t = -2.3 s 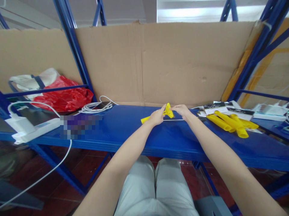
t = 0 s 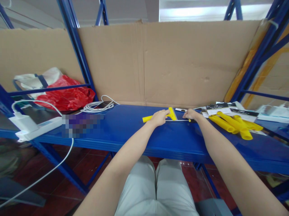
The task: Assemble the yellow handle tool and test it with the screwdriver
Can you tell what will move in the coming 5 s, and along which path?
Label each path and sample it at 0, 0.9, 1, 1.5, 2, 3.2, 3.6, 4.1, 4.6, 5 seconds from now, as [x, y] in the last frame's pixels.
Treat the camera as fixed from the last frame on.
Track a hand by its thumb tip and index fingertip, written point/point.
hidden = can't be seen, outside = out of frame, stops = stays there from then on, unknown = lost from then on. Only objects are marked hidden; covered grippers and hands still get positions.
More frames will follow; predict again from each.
right hand: [181, 117]/[182, 115] [172, 110]/[171, 111] [172, 110]/[171, 111] [172, 109]/[173, 109] [169, 109]/[170, 112] [189, 115]/[186, 114] [187, 116]/[185, 115] [186, 115]/[182, 114] [184, 115]/[184, 116] [184, 116]/[184, 116]

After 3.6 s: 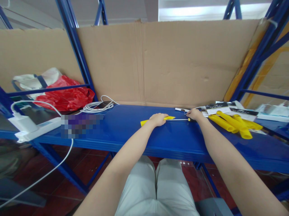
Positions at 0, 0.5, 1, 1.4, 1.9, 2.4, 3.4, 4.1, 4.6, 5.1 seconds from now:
small yellow clamp plate: [170, 118] [170, 118] [170, 118] [170, 118] [170, 118] [170, 118] [165, 106] stops
left hand: [164, 120]/[168, 115] [165, 120]/[168, 115] [165, 121]/[168, 116] [164, 120]/[168, 116] [164, 121]/[168, 116] [164, 120]/[168, 116] [167, 112]/[167, 110] stops
right hand: [187, 115]/[185, 115] [186, 115]/[182, 114] [184, 115]/[184, 116] [184, 115]/[184, 116] [188, 116]/[187, 115] [197, 105]/[196, 103] [170, 107]/[173, 103] [169, 108]/[171, 104] [168, 107]/[168, 106] [169, 107]/[168, 104]

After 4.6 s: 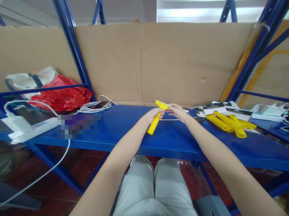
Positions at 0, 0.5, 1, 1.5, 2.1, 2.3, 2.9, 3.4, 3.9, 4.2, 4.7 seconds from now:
small yellow clamp plate: [163, 105] [162, 106] [159, 107] [158, 106] [155, 106] stops
long screwdriver with black and yellow grip: [178, 119] [178, 119] [178, 119] [181, 120] [181, 105] [187, 103] [193, 101] stops
left hand: [166, 111]/[165, 109] [165, 111]/[165, 109] [161, 112]/[161, 109] [160, 111]/[160, 109] [158, 111]/[158, 109] stops
right hand: [166, 107]/[166, 106] [166, 108]/[166, 104] [182, 115]/[183, 113] [196, 122]/[196, 120] [192, 96]/[195, 99] [202, 90]/[203, 94] [216, 92]/[215, 94] [215, 91]/[214, 93] [215, 91]/[214, 93] stops

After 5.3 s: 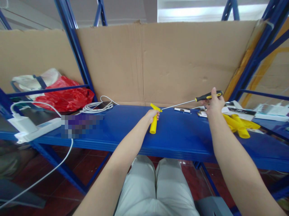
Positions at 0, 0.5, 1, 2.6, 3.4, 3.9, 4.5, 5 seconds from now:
long screwdriver with black and yellow grip: [192, 101] [191, 101] [189, 101] [185, 103] [185, 103] stops

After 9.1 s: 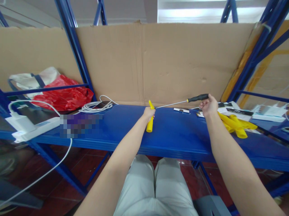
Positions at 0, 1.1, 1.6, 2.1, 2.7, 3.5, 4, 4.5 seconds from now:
small yellow clamp plate: [151, 105] [151, 105] [151, 105] [151, 105] [152, 106] [153, 106] [151, 105] [158, 107]
long screwdriver with black and yellow grip: [184, 101] [183, 102] [183, 103] [183, 103] [184, 104] [179, 109] [161, 116] [159, 117]
right hand: [208, 89]/[209, 99] [207, 89]/[208, 99] [206, 92]/[207, 100] [203, 93]/[206, 99] [204, 96]/[207, 100] [196, 100]/[199, 103] [177, 113]/[178, 116] [176, 112]/[180, 116]

